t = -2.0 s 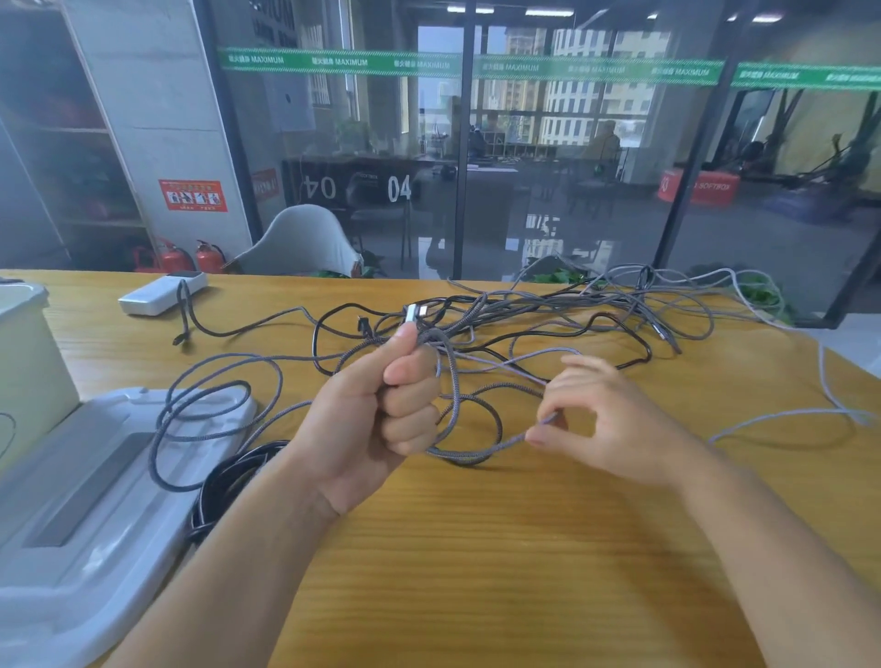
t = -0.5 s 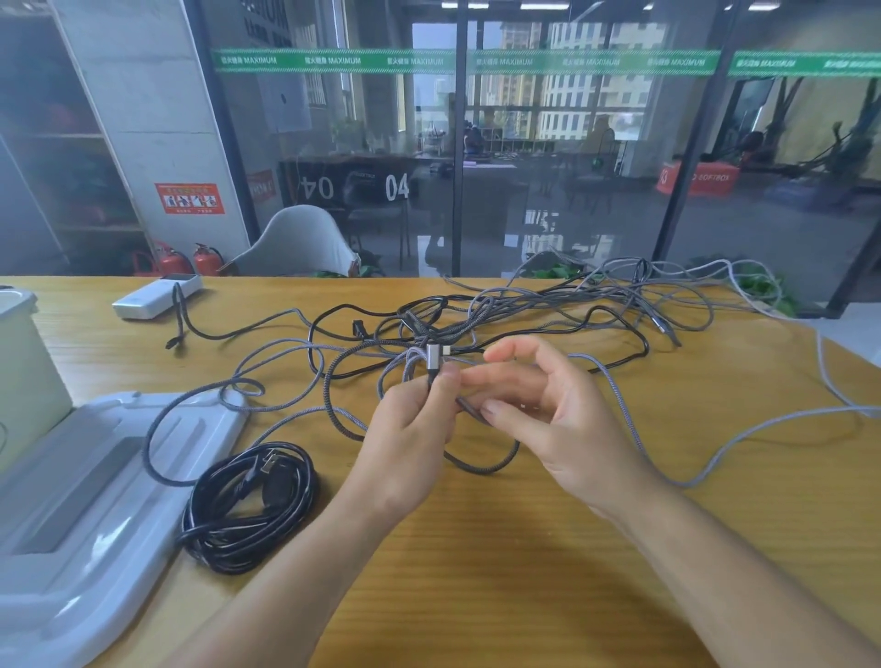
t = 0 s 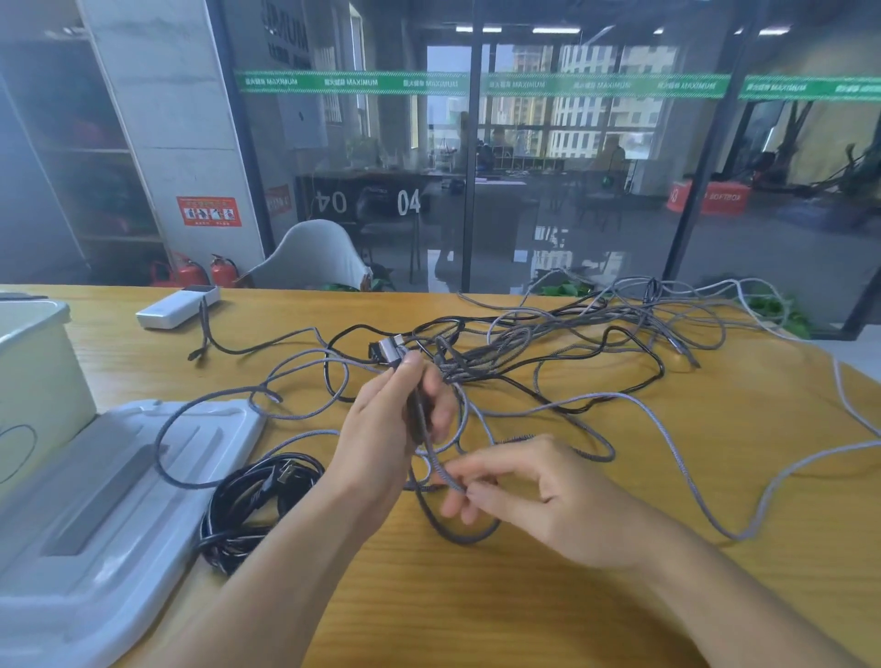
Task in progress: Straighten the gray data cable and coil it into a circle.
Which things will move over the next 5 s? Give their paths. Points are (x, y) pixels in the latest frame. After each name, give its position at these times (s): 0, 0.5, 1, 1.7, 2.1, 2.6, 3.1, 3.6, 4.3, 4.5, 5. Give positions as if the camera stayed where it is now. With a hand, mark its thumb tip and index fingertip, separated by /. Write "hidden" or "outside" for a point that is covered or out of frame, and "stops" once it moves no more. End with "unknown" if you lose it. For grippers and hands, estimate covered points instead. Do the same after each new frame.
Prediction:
gray braided data cable: (434, 420) (444, 414) (429, 405) (426, 405) (435, 409) (429, 389) (418, 404) (443, 417) (465, 439) (468, 402) (453, 402)
left hand: (419, 355)/(435, 398) (413, 347)/(396, 393) (391, 337)/(377, 382) (398, 354)/(384, 391) (412, 375)/(441, 410) (391, 355)/(424, 374) (382, 352)/(423, 362) (412, 349)/(415, 395) (453, 383)/(446, 431) (482, 399)/(474, 453) (465, 381)/(468, 441)
right hand: (471, 480)/(445, 476) (499, 435)/(522, 435) (517, 400)/(545, 384) (433, 397)/(437, 360) (468, 387)/(475, 408) (511, 335)/(506, 289) (506, 472)/(533, 472) (458, 514)/(482, 537) (516, 380)/(558, 405) (513, 368)/(542, 400) (491, 412)/(464, 382)

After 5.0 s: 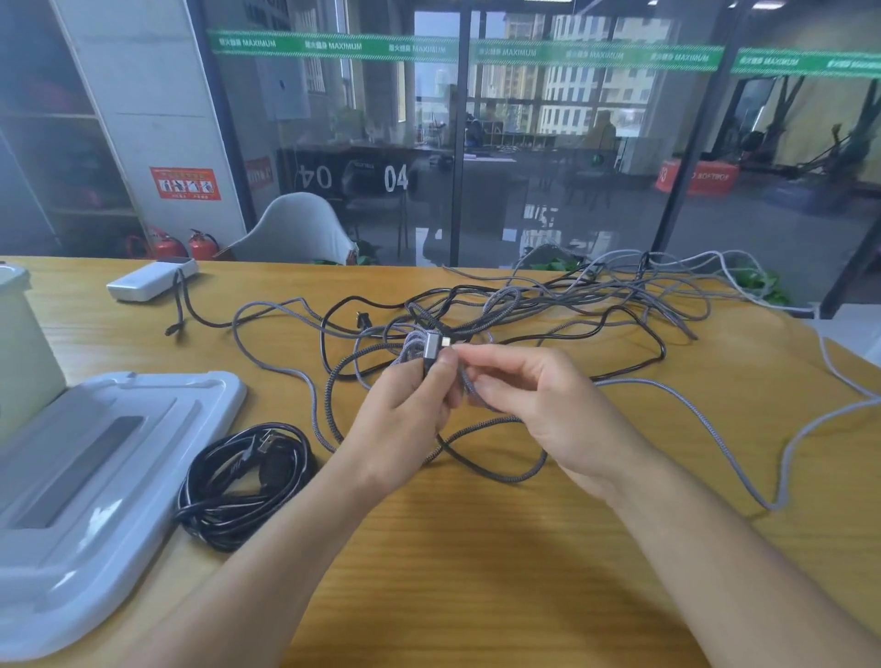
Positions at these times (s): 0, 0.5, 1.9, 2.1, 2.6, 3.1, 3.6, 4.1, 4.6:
gray braided data cable: (438, 369) (417, 371) (390, 367) (398, 350) (396, 343) (397, 343) (392, 338) (375, 332) (350, 305)
left hand: (450, 346)/(452, 408) (396, 322)/(422, 368) (394, 399)/(387, 402) (411, 375)/(405, 382) (419, 361)/(413, 363) (417, 354)/(408, 359) (422, 343)/(412, 337) (407, 329)/(398, 332) (378, 301)/(368, 344)
right hand: (476, 379)/(449, 349) (465, 408)/(455, 405) (409, 370)/(425, 315) (404, 386)/(438, 298) (443, 349)/(441, 321) (425, 363)/(434, 333) (414, 353)/(413, 353) (413, 339)/(405, 341) (398, 391)/(411, 331)

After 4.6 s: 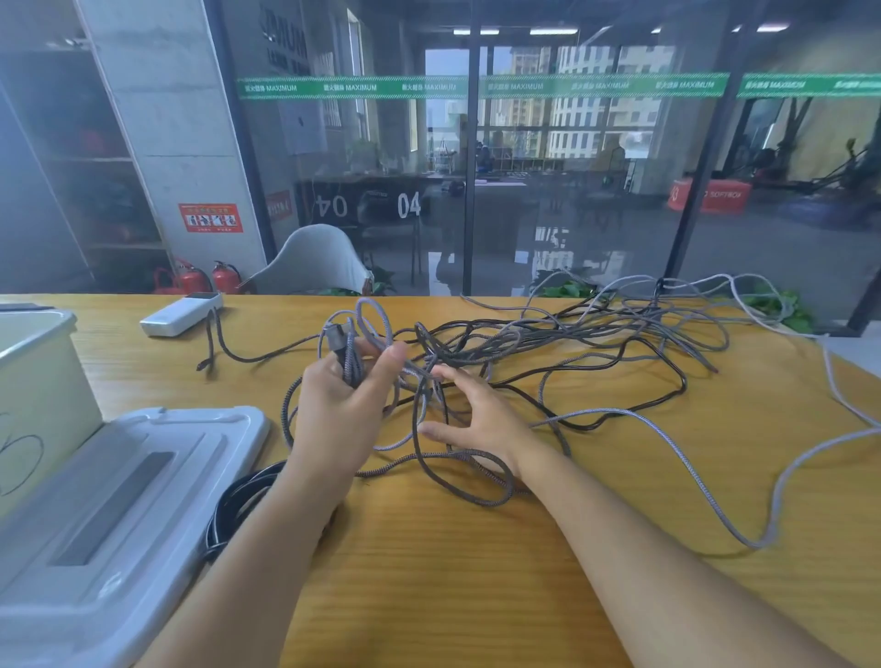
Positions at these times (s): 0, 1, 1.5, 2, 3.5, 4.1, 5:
gray braided data cable: (372, 347) (428, 380) (429, 381) (419, 367) (425, 298) (452, 360) (456, 407)
left hand: (398, 342)/(389, 384) (454, 390)/(456, 375) (457, 399)/(457, 393) (459, 377)/(404, 428) (427, 293)/(435, 318) (459, 345)/(454, 357) (428, 331)/(431, 388)
right hand: (417, 425)/(428, 365) (449, 379)/(426, 378) (448, 399)/(450, 425) (442, 394)/(436, 381) (591, 239)/(570, 223) (571, 380)/(565, 362) (499, 418)/(509, 424)

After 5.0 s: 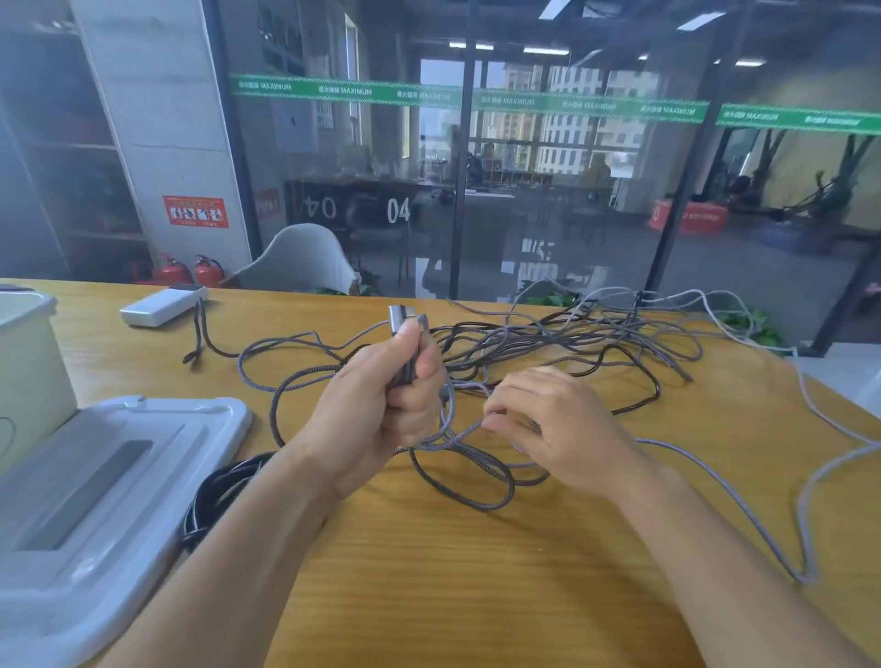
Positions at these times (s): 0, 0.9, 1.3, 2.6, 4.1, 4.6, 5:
gray braided data cable: (440, 399) (457, 423) (469, 422) (509, 407) (435, 374) (437, 367) (460, 387)
left hand: (417, 324)/(418, 378) (460, 371)/(453, 428) (458, 349)/(425, 401) (489, 374)/(471, 425) (430, 343)/(445, 373) (430, 351)/(412, 390) (458, 370)/(451, 406)
right hand: (481, 413)/(490, 420) (532, 454)/(557, 466) (566, 390)/(588, 420) (550, 376)/(509, 371) (494, 458)/(523, 478) (543, 366)/(510, 417) (579, 329)/(555, 396)

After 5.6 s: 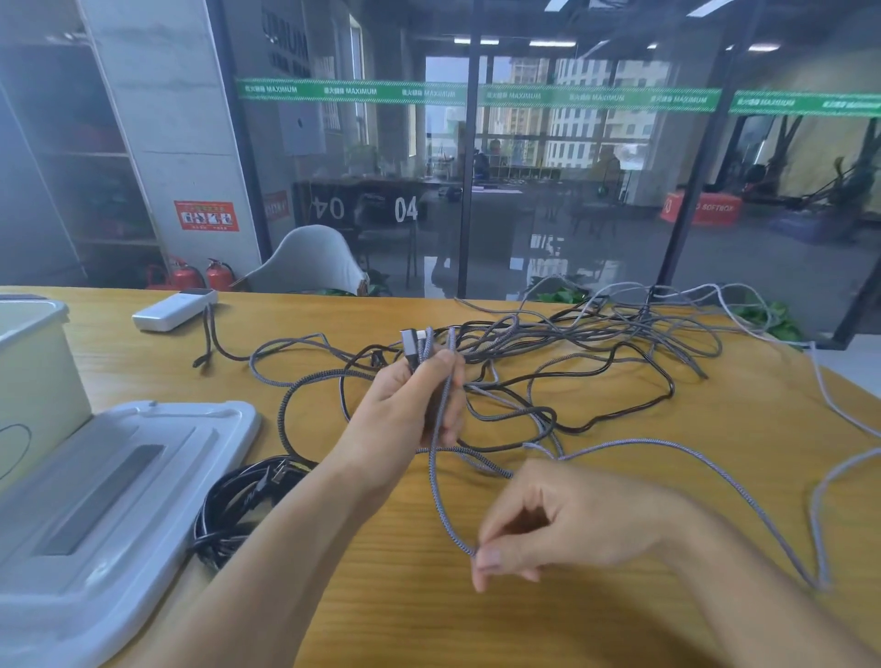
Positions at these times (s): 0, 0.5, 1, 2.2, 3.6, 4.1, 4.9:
gray braided data cable: (443, 406) (485, 427) (488, 430) (435, 394) (434, 392) (469, 406) (490, 412)
left hand: (446, 354)/(459, 389) (485, 367)/(465, 412) (484, 383)/(457, 422) (437, 349)/(421, 407) (412, 333)/(390, 374) (442, 349)/(419, 391) (499, 402)/(464, 443)
right hand: (472, 550)/(478, 577) (485, 497)/(502, 517) (553, 392)/(596, 420) (473, 438)/(457, 474) (558, 371)/(611, 377) (539, 428)/(580, 447) (537, 385)/(531, 426)

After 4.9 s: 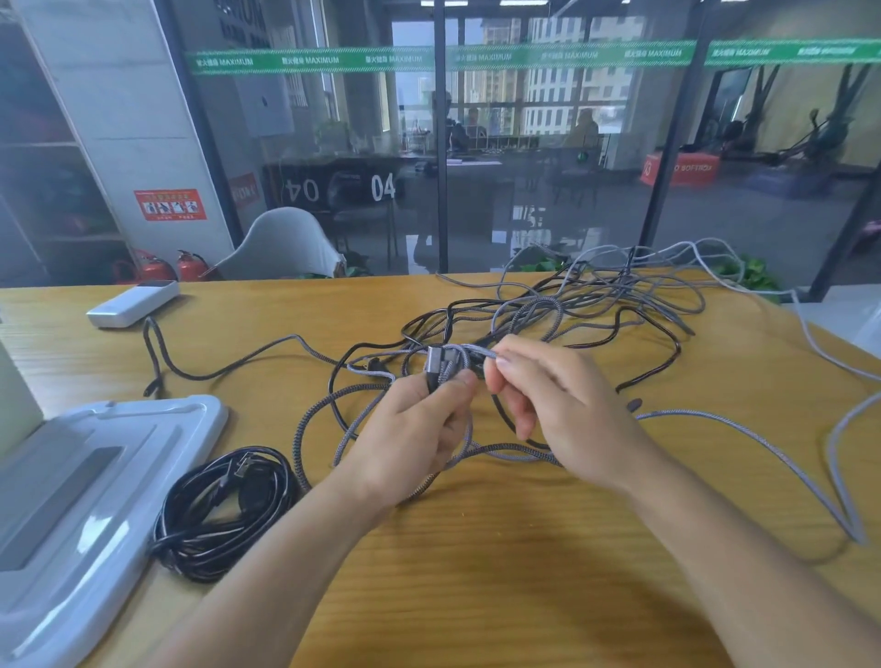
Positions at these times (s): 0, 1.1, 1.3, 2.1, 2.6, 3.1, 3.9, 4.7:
gray braided data cable: (457, 386) (432, 377) (399, 370) (442, 388) (437, 393) (454, 376) (437, 364) (420, 369)
left hand: (467, 375)/(430, 420) (436, 342)/(432, 407) (377, 314)/(392, 364) (404, 324)/(395, 382) (407, 336)/(389, 392) (465, 379)/(427, 432) (460, 362)/(426, 427) (461, 352)/(427, 416)
right hand: (504, 354)/(500, 398) (459, 390)/(481, 437) (448, 413)/(458, 471) (438, 466)/(478, 458) (494, 360)/(546, 371) (518, 324)/(504, 358) (473, 360)/(445, 316) (472, 400)/(424, 343)

